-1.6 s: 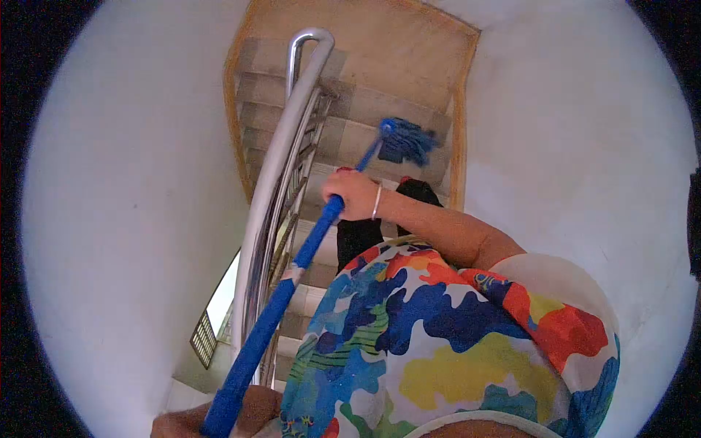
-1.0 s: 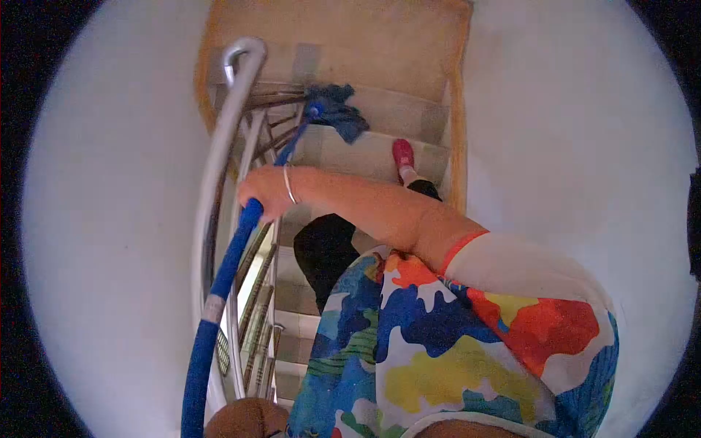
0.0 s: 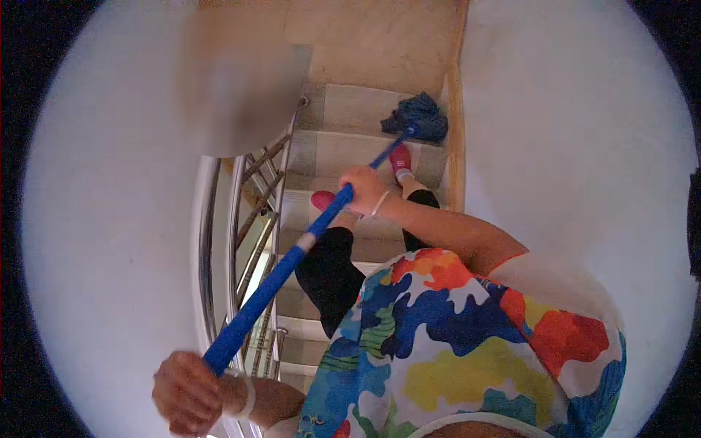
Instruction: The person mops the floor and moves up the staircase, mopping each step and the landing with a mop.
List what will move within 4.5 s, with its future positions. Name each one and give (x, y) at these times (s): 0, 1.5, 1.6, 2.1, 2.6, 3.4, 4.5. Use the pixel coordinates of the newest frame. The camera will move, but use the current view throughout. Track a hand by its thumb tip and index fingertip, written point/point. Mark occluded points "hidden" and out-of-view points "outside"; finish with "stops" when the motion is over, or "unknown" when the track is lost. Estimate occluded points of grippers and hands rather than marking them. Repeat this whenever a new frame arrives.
blue string mop: (342, 199) (295, 163) (306, 158) (393, 170) (368, 163) (436, 190) (581, 285)
left hand: (178, 426)/(205, 425) outside outside outside/(306, 426) outside outside (575, 434)/(563, 425)
right hand: (342, 202)/(345, 192) (296, 163)/(292, 155) (308, 162)/(303, 155) (388, 169)/(389, 161) (320, 164)/(318, 157) (411, 175)/(413, 164) (530, 245)/(531, 236)

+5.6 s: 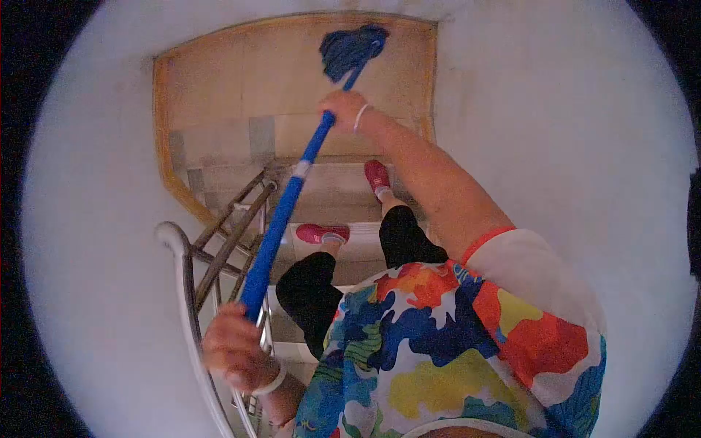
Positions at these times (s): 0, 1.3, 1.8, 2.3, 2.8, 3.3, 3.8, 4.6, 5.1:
blue string mop: (324, 127) (363, 234) (363, 152) (333, 199) (240, 178) (350, 166) (254, 162) (320, 230) (360, 250)
left hand: (242, 377)/(254, 362) (308, 387)/(303, 384) (297, 309)/(287, 287) (183, 349)/(169, 311) (111, 359)/(86, 335) (157, 304)/(137, 246) (101, 328)/(72, 302) (206, 375)/(193, 352) (303, 397)/(297, 391)
right hand: (330, 125)/(324, 117) (364, 256)/(361, 253) (365, 157)/(364, 152) (331, 214)/(331, 204) (240, 196)/(238, 185) (339, 184)/(341, 176) (249, 183)/(247, 174) (321, 241)/(323, 229) (352, 270)/(353, 269)

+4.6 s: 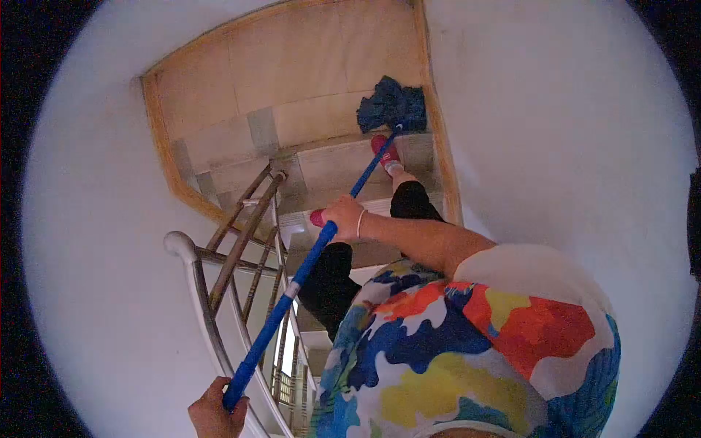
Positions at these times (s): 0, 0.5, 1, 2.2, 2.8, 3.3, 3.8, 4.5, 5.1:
blue string mop: (329, 231) (374, 234) (370, 137) (347, 192) (326, 137) (111, 100) outside (251, 54) (298, 111)
left hand: (243, 399)/(226, 382) (335, 388)/(328, 382) (343, 304)/(331, 289) (315, 394)/(311, 387) (218, 332)/(238, 312) unknown
right hand: (333, 234)/(333, 222) (369, 255)/(370, 253) (381, 133)/(377, 125) (346, 188)/(339, 182) (359, 116)/(356, 109) (196, 84)/(190, 78) (288, 39)/(274, 27) unknown

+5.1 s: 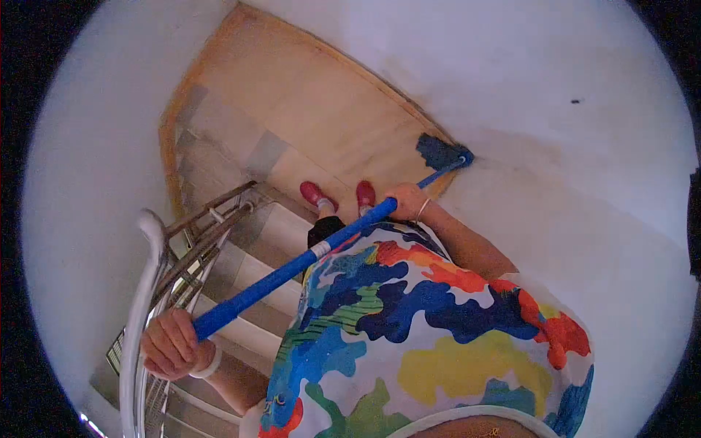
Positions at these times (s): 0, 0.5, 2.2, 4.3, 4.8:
blue string mop: (383, 209) (309, 119) (289, 181) (223, 283) (239, 282)
left hand: (142, 363)/(168, 372) outside outside outside outside
right hand: (386, 213)/(390, 205) (298, 127)/(298, 117) (316, 174)/(310, 166) (255, 255)/(250, 260) (277, 258)/(271, 259)

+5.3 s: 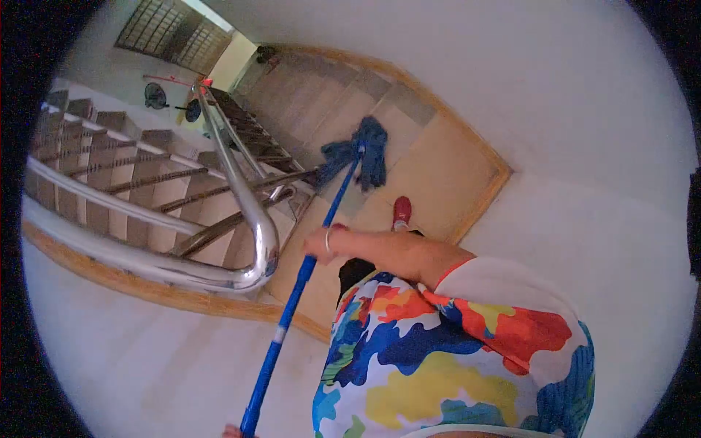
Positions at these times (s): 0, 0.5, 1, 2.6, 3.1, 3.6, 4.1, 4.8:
blue string mop: (311, 258) (415, 182) (421, 183) (402, 211) (533, 213) (532, 275) (580, 236) (584, 234)
left hand: outside (231, 344)/(248, 351) (237, 344)/(243, 349) outside/(174, 437) (605, 348)/(539, 334) unknown
right hand: (322, 260)/(315, 258) (404, 184)/(399, 176) (403, 182)/(407, 175) (378, 218)/(375, 211) (478, 190)/(481, 183) (471, 236)/(477, 233) (523, 188)/(529, 187) (519, 198)/(525, 194)

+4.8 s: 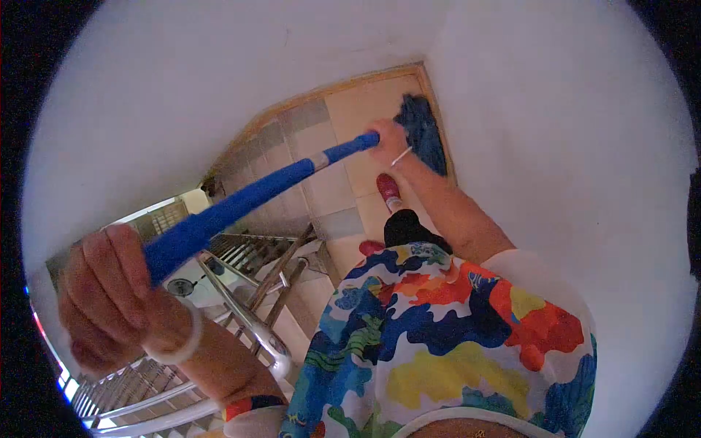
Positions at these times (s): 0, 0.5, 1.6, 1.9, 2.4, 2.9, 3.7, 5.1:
blue string mop: (364, 142) (364, 173) (318, 286) (345, 321) (306, 316) (303, 212) (385, 237) (407, 282)
left hand: (91, 364)/(105, 343) (62, 290)/(85, 289) outside outside outside outside unknown
right hand: (370, 142)/(369, 134) (371, 170)/(372, 160) (316, 259)/(313, 250) (348, 289)/(344, 280) (327, 291)/(322, 286) (319, 208)/(312, 201) (372, 225)/(370, 216) (390, 283)/(396, 275)

